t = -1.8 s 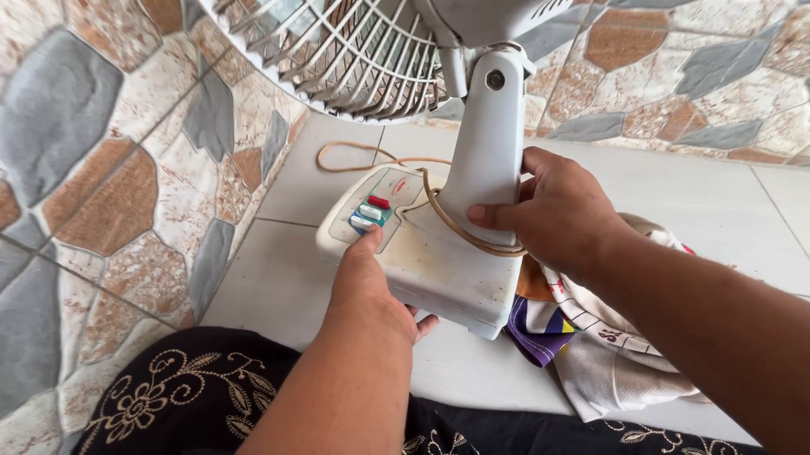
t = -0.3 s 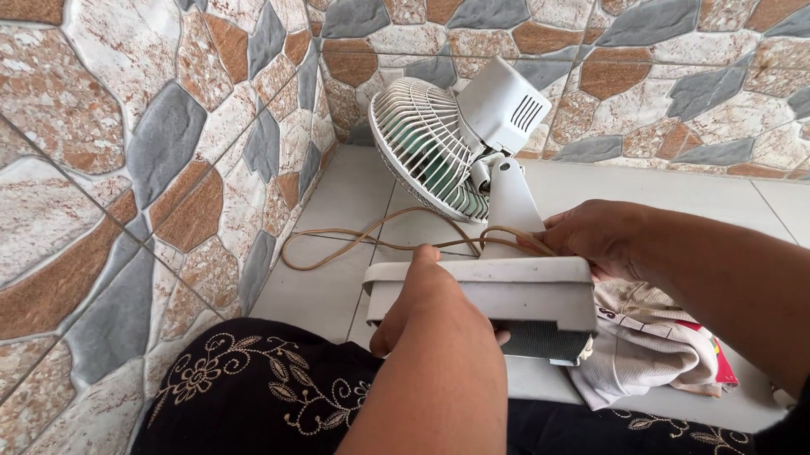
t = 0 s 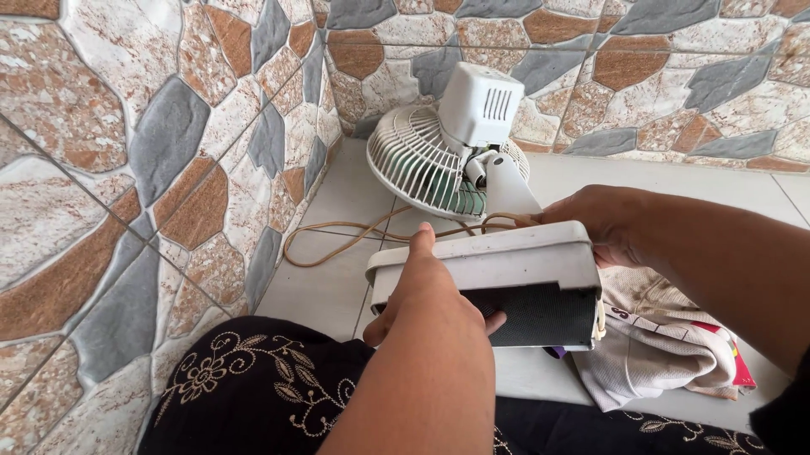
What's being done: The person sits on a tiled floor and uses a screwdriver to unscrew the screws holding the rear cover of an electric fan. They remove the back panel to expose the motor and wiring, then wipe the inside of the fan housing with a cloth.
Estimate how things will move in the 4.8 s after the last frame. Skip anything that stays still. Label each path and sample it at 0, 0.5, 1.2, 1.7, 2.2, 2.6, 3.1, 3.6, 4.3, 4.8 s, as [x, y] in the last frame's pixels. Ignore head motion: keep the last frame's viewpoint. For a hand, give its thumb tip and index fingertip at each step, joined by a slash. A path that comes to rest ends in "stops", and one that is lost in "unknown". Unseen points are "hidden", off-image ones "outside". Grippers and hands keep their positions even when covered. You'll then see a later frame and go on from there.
white electric table fan: [475, 225] [469, 223] [463, 225] [478, 196] [485, 196] [488, 201] [480, 210] [472, 216] [470, 213] [447, 234]
left hand: [427, 273]/[406, 320] [411, 265]/[389, 306] [396, 232]/[363, 262] [419, 208]/[409, 227] [447, 207]/[434, 220] [556, 247]/[464, 192] [513, 274]/[431, 204] [493, 286]/[433, 213] [487, 294]/[396, 233] [565, 245]/[559, 176]
right hand: [523, 216]/[519, 235] [561, 214]/[542, 225] [555, 316]/[572, 242] [588, 239]/[588, 190] [589, 227]/[622, 180] [583, 257]/[606, 192] [584, 263]/[609, 197] [576, 275]/[591, 215] [580, 272]/[584, 233] [594, 253]/[604, 200]

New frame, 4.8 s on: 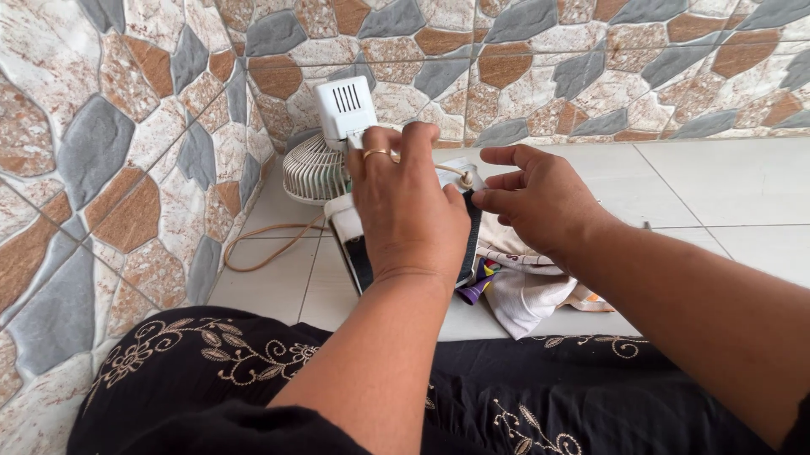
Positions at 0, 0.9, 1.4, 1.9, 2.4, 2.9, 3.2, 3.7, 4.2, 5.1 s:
white electric table fan: [354, 196] [354, 196] [354, 196] [354, 196] [354, 196] [354, 196] [354, 196] [354, 196] [384, 194] [419, 149]
black-handled screwdriver: [647, 226] [647, 226] [647, 226] [752, 195] [777, 161] [694, 125] [567, 143] [419, 200] [413, 197] [526, 83]
left hand: [448, 194]/[431, 138] [683, 220]/[667, 211] [674, 271]/[658, 275] [669, 283]/[658, 290] [673, 242]/[669, 246] [610, 162]/[612, 162] [524, 157]/[528, 152] [381, 216]/[363, 199] [397, 246]/[342, 206] [443, 107]/[388, 99]
right hand: [478, 202]/[483, 162] [687, 230]/[689, 216] [694, 278]/[712, 264] [668, 278]/[691, 282] [674, 243]/[694, 248] [601, 181]/[633, 169] [519, 183]/[555, 163] [428, 234]/[448, 198] [437, 241]/[448, 195] [515, 144]/[531, 132]

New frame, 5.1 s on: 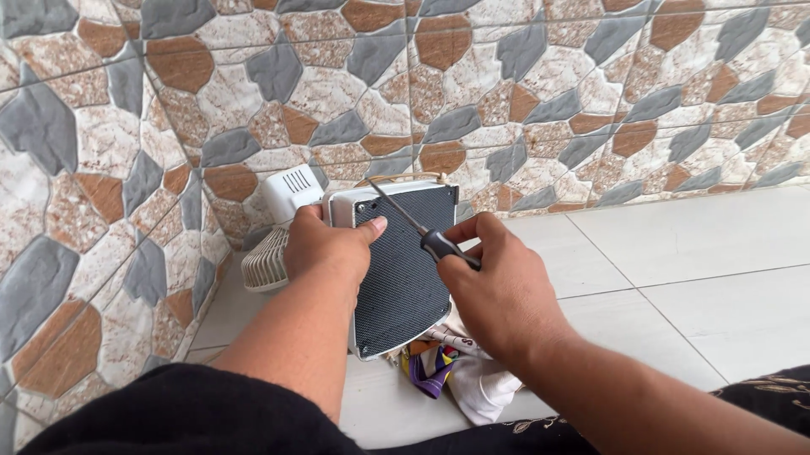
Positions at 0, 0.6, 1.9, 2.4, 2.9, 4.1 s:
black-handled screwdriver: [430, 239] [436, 231] [436, 225] [441, 217] [435, 216] [441, 215]
left hand: [382, 223]/[334, 216] [371, 199]/[329, 207] [368, 205]/[330, 210] [373, 210]/[332, 211] stops
right hand: [443, 260]/[458, 244] [455, 253]/[464, 242] [467, 220]/[461, 243] [464, 207]/[465, 223] [445, 219]/[463, 234] [474, 243]/[469, 197]

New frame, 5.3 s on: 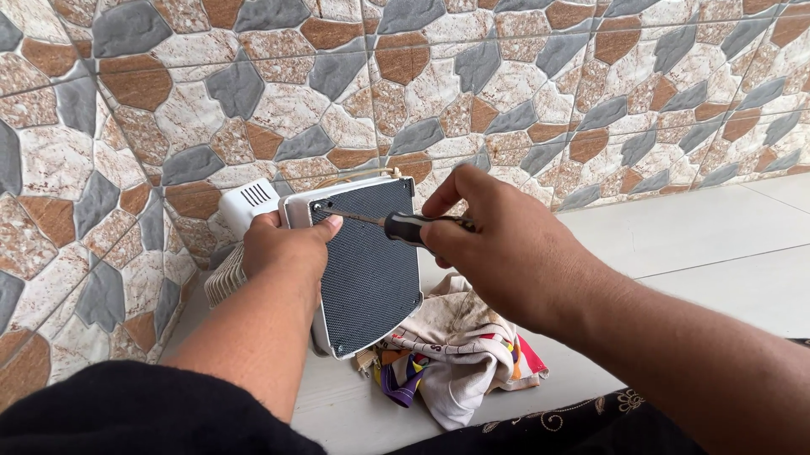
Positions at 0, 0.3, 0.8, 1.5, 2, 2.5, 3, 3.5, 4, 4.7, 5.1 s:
black-handled screwdriver: [394, 225] [394, 216] [402, 226] [395, 214] [394, 201] [397, 204] [403, 212] [402, 224] [399, 219] [401, 214] [408, 198]
right hand: [433, 230]/[442, 227] [420, 241]/[419, 207] [441, 216]/[451, 225] [426, 199]/[449, 200] [435, 230]/[448, 188] [442, 231]/[433, 182] [444, 234]/[443, 186] [455, 242]/[453, 221] [430, 256]/[446, 209] [451, 228]/[459, 208] [459, 218]/[453, 180]

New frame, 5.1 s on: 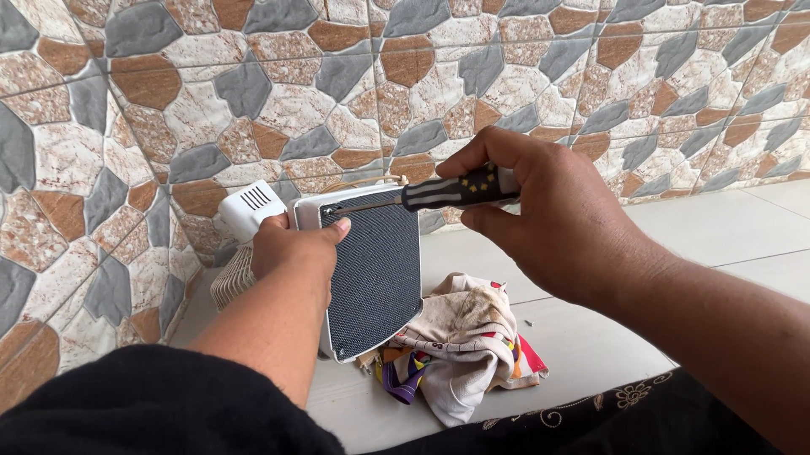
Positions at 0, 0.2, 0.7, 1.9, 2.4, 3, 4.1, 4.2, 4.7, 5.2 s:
black-handled screwdriver: [414, 197] [415, 202] [416, 198] [412, 200] [409, 187] [399, 203] [410, 227] [417, 227] stops
small metal screw: [329, 211] [332, 209] [329, 209] [322, 203] [317, 204] [302, 212] [319, 214] [323, 215] [324, 214] [317, 213]
left hand: [347, 228]/[305, 228] [349, 226]/[305, 228] [346, 223]/[303, 224] [343, 221]/[302, 222] [341, 220]/[302, 222] [334, 219]/[293, 218] [343, 224]/[301, 223] [348, 229]/[308, 230] [347, 225]/[302, 226] [340, 227]/[297, 225]
right hand: [463, 217]/[458, 180] [455, 221]/[457, 192] [470, 198]/[462, 165] [464, 222]/[462, 203] [468, 210]/[461, 189] [444, 193]/[444, 172] [450, 264]/[443, 226] [459, 271]/[446, 224] [443, 257]/[433, 231] [447, 255]/[444, 233]

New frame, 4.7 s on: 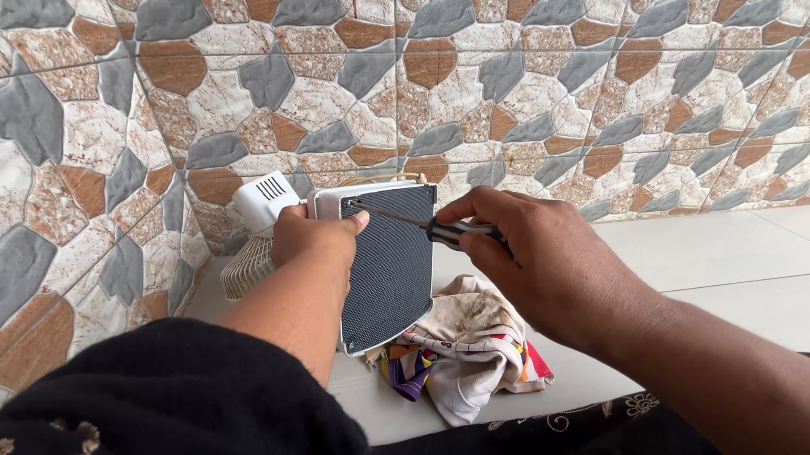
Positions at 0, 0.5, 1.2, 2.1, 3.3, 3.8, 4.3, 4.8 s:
white electric table fan: [358, 258] [355, 257] [351, 254] [303, 236] [360, 258] [383, 252] [370, 239] [361, 228]
black-handled screwdriver: [437, 230] [439, 228] [431, 230] [438, 241] [447, 288] [454, 311] [429, 319] [407, 314]
small metal screw: [351, 203] [344, 202] hidden hidden outside stops
left hand: [365, 219]/[319, 217] [358, 220]/[314, 216] [354, 215]/[314, 213] [295, 195]/[266, 197] [370, 194]/[330, 194] [381, 285]/[346, 212] [344, 265]/[299, 243] [341, 265]/[295, 246]
right hand: [465, 253]/[455, 228] [469, 251]/[466, 230] [457, 245]/[454, 226] [442, 255]/[443, 250] [425, 292]/[426, 305] [440, 294]/[426, 314] [424, 292]/[401, 309] [414, 290]/[385, 303]

